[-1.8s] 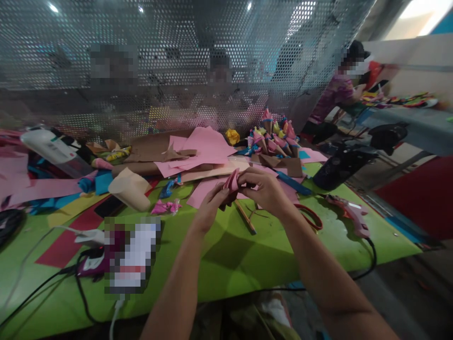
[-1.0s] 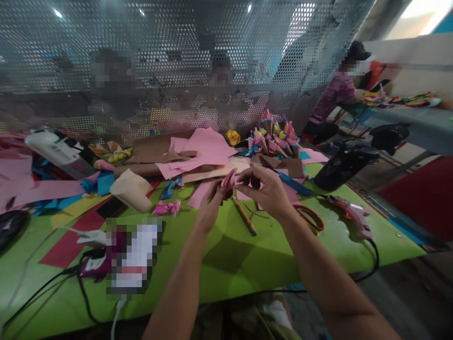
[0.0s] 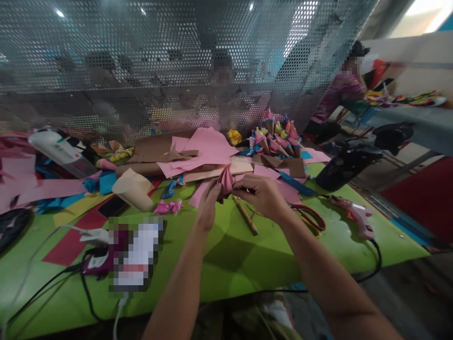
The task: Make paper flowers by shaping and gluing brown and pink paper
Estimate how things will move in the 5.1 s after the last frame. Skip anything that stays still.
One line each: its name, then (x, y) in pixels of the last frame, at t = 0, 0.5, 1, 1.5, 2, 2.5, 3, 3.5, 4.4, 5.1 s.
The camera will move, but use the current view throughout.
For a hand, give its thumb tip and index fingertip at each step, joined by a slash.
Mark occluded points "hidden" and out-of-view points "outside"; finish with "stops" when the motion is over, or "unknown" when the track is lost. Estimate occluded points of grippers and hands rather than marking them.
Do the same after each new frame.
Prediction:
right hand: (231, 190)/(228, 195) (232, 190)/(230, 187) (232, 195)/(226, 197) (230, 193)/(226, 195) (230, 191)/(228, 189) (227, 196)/(221, 202) (229, 193)/(224, 195) (231, 193)/(226, 192) (231, 195)/(223, 194) (231, 196)/(224, 199)

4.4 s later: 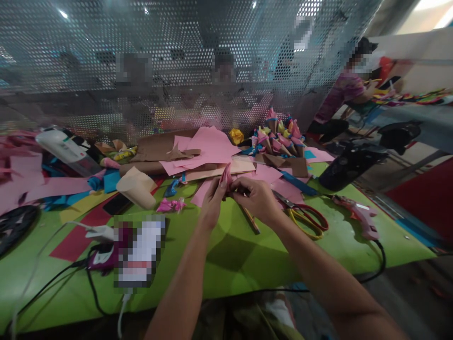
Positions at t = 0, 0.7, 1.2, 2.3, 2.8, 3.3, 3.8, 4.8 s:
pink folded paper flower: (226, 181) (227, 182) (231, 183) (229, 186) (230, 188) (229, 189) (231, 189) (230, 183)
right hand: (233, 193)/(225, 193) (233, 195)/(226, 197) (233, 189)/(230, 191) (231, 193)/(232, 196) (233, 186)/(229, 182) (233, 189)/(226, 181) (234, 187)/(231, 183) (231, 186)/(229, 190)

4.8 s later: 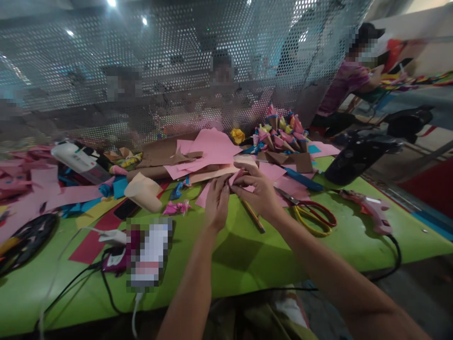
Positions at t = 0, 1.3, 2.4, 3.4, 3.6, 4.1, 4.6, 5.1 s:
right hand: (233, 186)/(231, 190) (235, 189)/(226, 192) (235, 190)/(230, 193) (233, 191)/(230, 193) (235, 188)/(236, 185) (234, 187)/(242, 179) (237, 188)/(235, 187) (234, 189)/(230, 190)

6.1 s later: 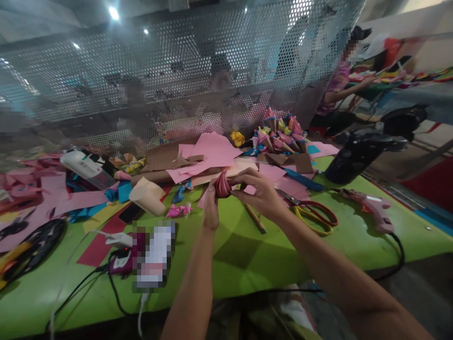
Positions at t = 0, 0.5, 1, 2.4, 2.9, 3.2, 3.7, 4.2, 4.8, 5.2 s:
left hand: (213, 183)/(224, 174) (214, 185)/(225, 181) (215, 183)/(224, 181) (218, 184)/(223, 185) (211, 183)/(220, 179) (211, 182)/(220, 179) (211, 182)/(219, 177) (214, 184)/(221, 182) stops
right hand: (231, 190)/(228, 188) (233, 193)/(230, 197) (234, 194)/(228, 198) (234, 193)/(229, 194) (232, 193)/(229, 192) (226, 197)/(222, 198) (228, 197)/(222, 198) stops

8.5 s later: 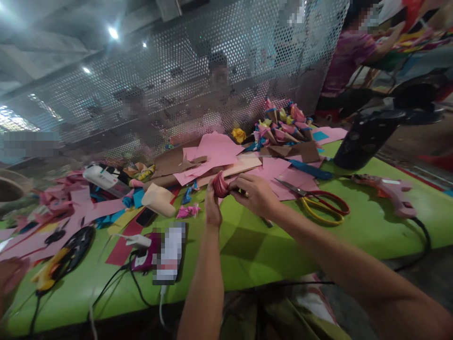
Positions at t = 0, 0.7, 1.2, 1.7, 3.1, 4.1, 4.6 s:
left hand: (215, 184)/(220, 177) (213, 185)/(217, 177) (214, 183)/(223, 179) (213, 182)/(221, 177) (214, 183)/(217, 175) (214, 185)/(222, 183) (214, 188)/(224, 190)

